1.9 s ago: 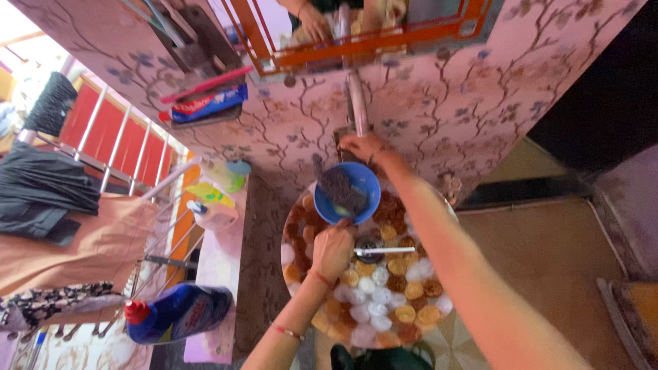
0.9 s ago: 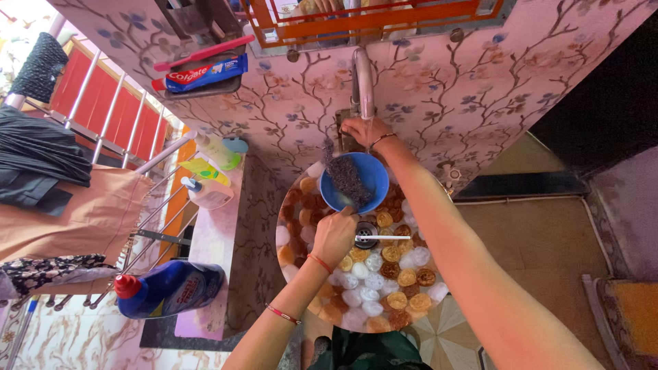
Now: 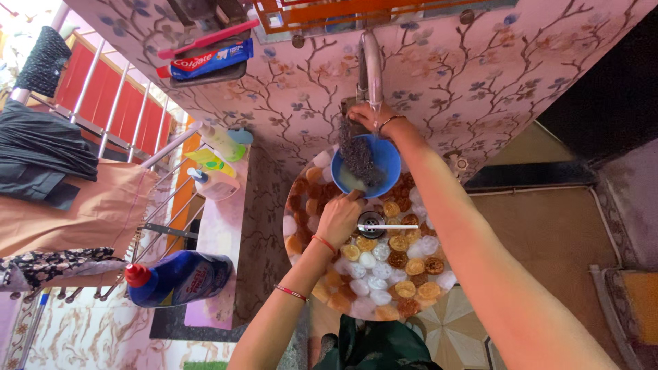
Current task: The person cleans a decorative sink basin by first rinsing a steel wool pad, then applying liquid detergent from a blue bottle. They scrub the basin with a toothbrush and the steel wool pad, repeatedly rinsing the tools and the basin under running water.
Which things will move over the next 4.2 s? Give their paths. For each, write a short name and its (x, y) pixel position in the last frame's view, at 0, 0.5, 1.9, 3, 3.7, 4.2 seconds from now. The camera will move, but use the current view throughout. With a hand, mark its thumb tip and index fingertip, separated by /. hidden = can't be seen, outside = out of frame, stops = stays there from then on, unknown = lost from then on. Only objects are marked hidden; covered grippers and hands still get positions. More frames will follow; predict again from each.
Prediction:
blue plastic bowl: (366, 166) (369, 169) (365, 199) (320, 206) (337, 213) (278, 201)
steel wool pad: (358, 157) (359, 159) (348, 187) (304, 193) (320, 193) (263, 190)
left hand: (356, 212)/(361, 209) (355, 212)/(365, 206) (355, 237)/(354, 239) (314, 246)/(320, 239) (328, 252)/(334, 246) (281, 239)/(289, 231)
right hand: (353, 118)/(354, 117) (351, 120)/(350, 117) (358, 181)/(357, 180) (368, 197)/(383, 207) (335, 174)/(338, 178) (330, 149)/(340, 167)

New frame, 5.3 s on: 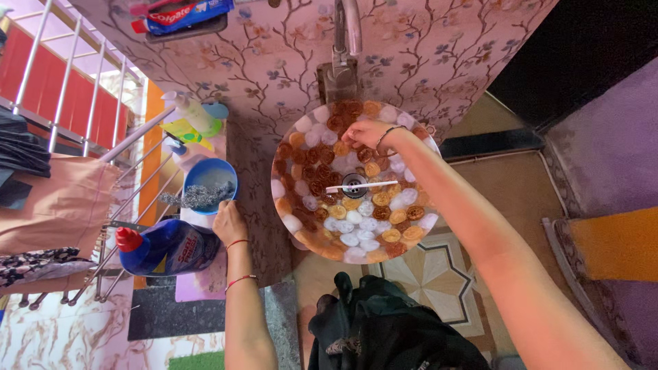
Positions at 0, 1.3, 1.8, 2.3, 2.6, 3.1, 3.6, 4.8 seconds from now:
blue detergent bottle: (172, 248) (172, 248) (175, 249) (185, 251) (189, 260) (199, 252) (258, 235) (306, 235)
red bottle cap: (128, 239) (128, 239) (136, 225) (154, 226) (161, 236) (141, 224) (227, 194) (291, 206)
left hand: (232, 207)/(236, 204) (151, 237)/(139, 227) (191, 251)/(144, 246) (204, 255)/(182, 256) (209, 268)/(187, 267) (236, 254)/(215, 252) (280, 235)/(255, 222) (328, 189)/(336, 167)
right hand: (349, 134)/(344, 140) (191, 206)/(180, 204) (128, 246)/(143, 223) (149, 245)/(169, 220) (170, 244)/(162, 230) (102, 245)/(105, 234) (186, 210)/(217, 214) (306, 254)/(303, 210)

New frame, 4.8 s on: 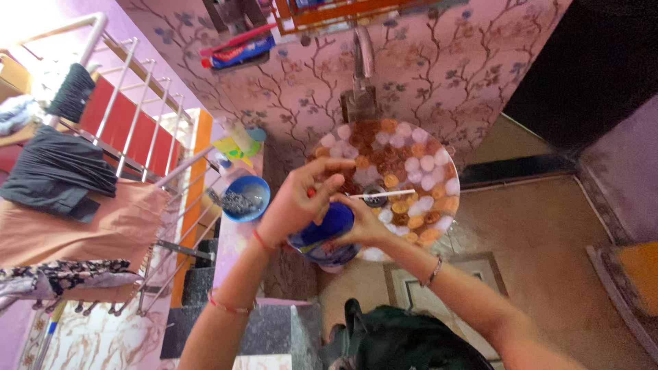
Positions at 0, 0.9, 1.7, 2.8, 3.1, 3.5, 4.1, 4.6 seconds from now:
blue detergent bottle: (326, 232) (344, 210) (354, 192) (352, 199) (367, 196) (366, 192) (333, 193) (300, 248)
red bottle cap: (311, 190) (325, 162) (226, 242) (242, 245) stops
left hand: (343, 180)/(350, 164) (353, 164)/(324, 139) (239, 244)/(226, 240) (357, 208)/(333, 188) (368, 202)/(348, 188) (361, 195)/(351, 187) (326, 193)/(315, 190) (293, 249)/(285, 239)
right hand: (326, 249)/(323, 209) (331, 220)/(341, 184) (353, 206)/(365, 173) (353, 185)/(352, 183) (368, 183)/(365, 184) (367, 179)/(362, 180) (329, 177)/(326, 184) (304, 232)/(297, 230)

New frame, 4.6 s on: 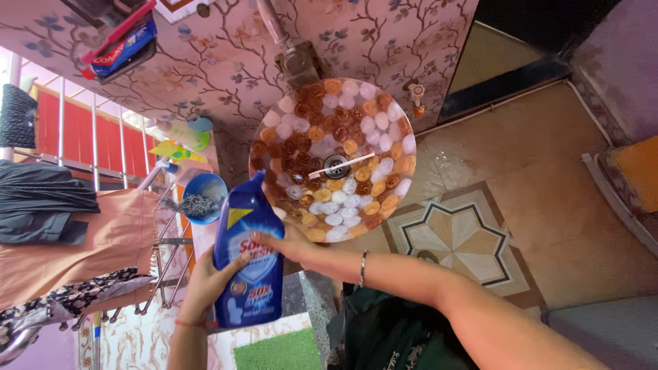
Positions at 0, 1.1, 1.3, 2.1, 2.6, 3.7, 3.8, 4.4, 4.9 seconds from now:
blue detergent bottle: (249, 259) (277, 164) (252, 155) (178, 236) (185, 254) (192, 254) (191, 255) (181, 259) (181, 259)
red bottle cap: (203, 259) (203, 259) (203, 259) (200, 263) (102, 266) (137, 258) (140, 257) (135, 260) (135, 260)
white and pink toothbrush: (342, 165) (342, 165) (342, 165) (342, 165) (342, 165) (342, 165) (342, 165) (342, 165) (325, 159)
left hand: (247, 258)/(240, 246) (276, 172)/(261, 158) (262, 179)/(238, 153) (217, 268)/(213, 258) (125, 267)/(111, 251) (159, 258)/(154, 255) (162, 255)/(142, 250) (208, 209)/(207, 201) (344, 167)/(347, 168)
right hand: (254, 238)/(254, 232) (288, 154)/(287, 143) (263, 166)/(258, 132) (185, 250)/(184, 215) (188, 270)/(186, 240) (203, 267)/(190, 238) (206, 264)/(193, 237) (304, 149)/(303, 130) (346, 174)/(338, 163)

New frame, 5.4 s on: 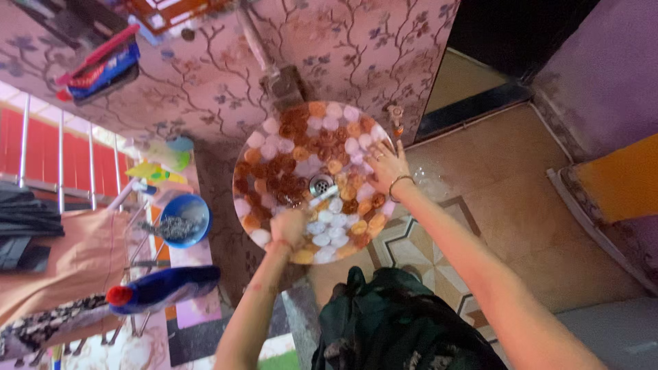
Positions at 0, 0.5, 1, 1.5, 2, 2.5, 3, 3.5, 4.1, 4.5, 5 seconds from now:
white and pink toothbrush: (320, 198) (324, 189) (320, 185) (353, 187) (306, 179) (288, 173) (342, 167) (287, 141) (307, 157) (297, 168) (370, 211)
left hand: (314, 218)/(310, 223) (316, 211)/(315, 208) (300, 197)/(304, 184) (300, 195)/(296, 174) (287, 195)/(287, 190) (300, 201)/(302, 185) (320, 187)/(319, 172) (312, 170)/(309, 162) (317, 186)/(314, 188) (309, 198)/(305, 191) (346, 229)/(356, 216)

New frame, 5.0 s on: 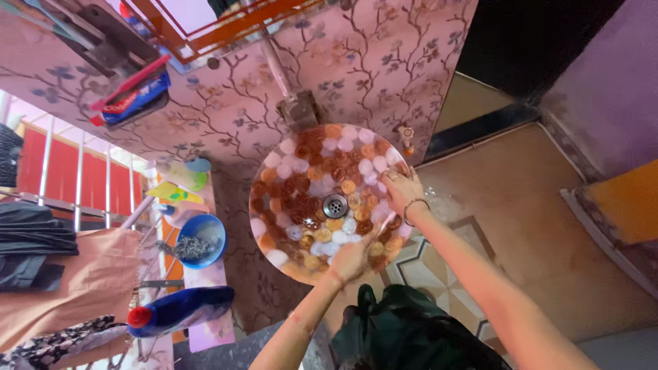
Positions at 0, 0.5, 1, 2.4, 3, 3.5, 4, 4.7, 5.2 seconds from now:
white and pink toothbrush: (382, 226) (346, 213) (348, 235) hidden hidden (295, 263) (315, 312) (328, 252) (334, 221)
left hand: (358, 245)/(367, 231) (344, 234)/(347, 229) (333, 247)/(334, 248) (309, 250)/(307, 251) (281, 265)/(280, 268) (281, 281)/(286, 270) (284, 301)/(294, 281) (303, 252)/(301, 255) (314, 232)/(312, 226)
right hand: (390, 185)/(380, 174) (391, 184)/(381, 174) (391, 185)/(382, 176) (380, 212)/(380, 201) (378, 218)/(380, 199) (378, 218)/(380, 199) (376, 218)/(379, 199) stops

